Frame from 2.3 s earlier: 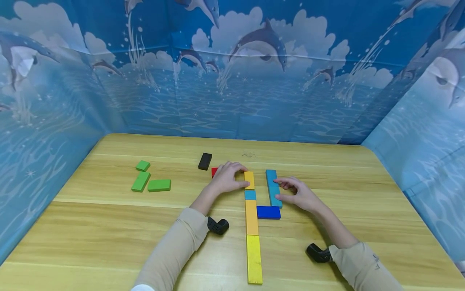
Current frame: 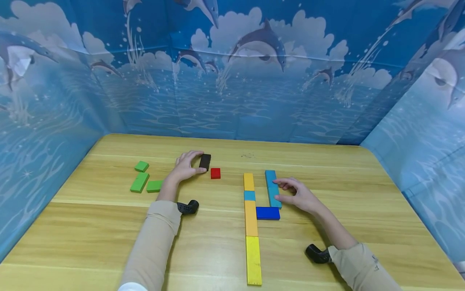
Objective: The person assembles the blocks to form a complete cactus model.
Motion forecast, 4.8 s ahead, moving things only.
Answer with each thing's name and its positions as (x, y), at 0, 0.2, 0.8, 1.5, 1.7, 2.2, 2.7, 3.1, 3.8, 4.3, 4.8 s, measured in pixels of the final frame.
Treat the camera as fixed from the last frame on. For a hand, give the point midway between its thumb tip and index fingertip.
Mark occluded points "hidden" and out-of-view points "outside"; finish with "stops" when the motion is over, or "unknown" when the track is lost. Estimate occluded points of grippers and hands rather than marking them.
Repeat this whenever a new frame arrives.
black rectangular block: (205, 162) (205, 163) (219, 155) (241, 161) (244, 162) (244, 163) (246, 164) stops
left hand: (212, 161) (212, 161) (225, 155) (249, 160) (251, 161) (252, 161) (251, 160) (253, 161) (253, 163) (245, 154) (232, 170)

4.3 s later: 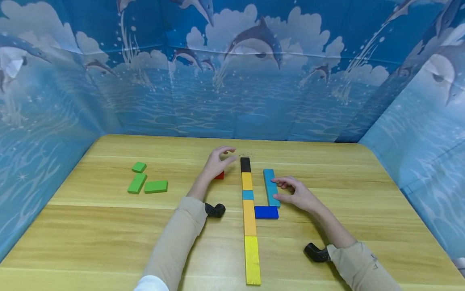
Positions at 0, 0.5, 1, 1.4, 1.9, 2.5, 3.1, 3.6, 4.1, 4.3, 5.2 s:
red square block: (220, 175) (220, 175) (219, 173) (226, 163) (233, 153) (239, 152) (244, 153) stops
left hand: (243, 153) (229, 170) (225, 174) (231, 163) (239, 153) (244, 151) (252, 156) (253, 157) (253, 157) (250, 155) (199, 171)

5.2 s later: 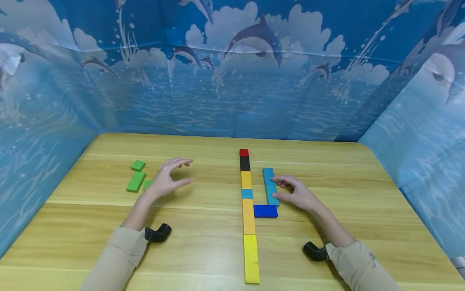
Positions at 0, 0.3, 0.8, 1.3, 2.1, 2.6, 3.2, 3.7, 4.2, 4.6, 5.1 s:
green rectangular block: (147, 185) (147, 185) (147, 185) (154, 185) (213, 185) (230, 189) stops
left hand: (199, 170) (172, 178) (158, 185) (156, 187) (216, 186) (233, 189) (234, 190) (210, 181) (155, 176) (146, 180) (143, 181)

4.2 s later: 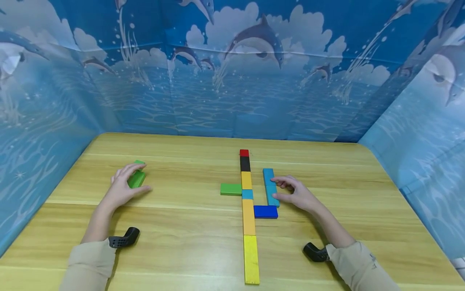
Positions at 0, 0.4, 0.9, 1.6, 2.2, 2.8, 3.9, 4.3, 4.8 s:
green rectangular block: (137, 180) (137, 180) (137, 183) (166, 173) (215, 169) (222, 171) (223, 175) stops
left hand: (156, 176) (147, 180) (144, 182) (174, 174) (222, 169) (229, 169) (230, 172) (230, 172) (208, 160)

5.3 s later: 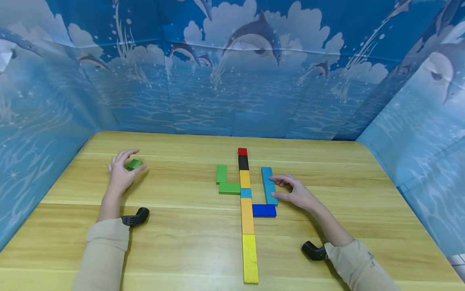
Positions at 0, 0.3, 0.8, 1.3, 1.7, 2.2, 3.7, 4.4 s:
small green square block: (134, 164) (134, 164) (137, 165) (140, 163) (168, 155) (202, 154) (222, 160) hidden
left hand: (150, 158) (142, 162) (142, 165) (146, 163) (174, 156) (207, 154) (227, 158) unknown

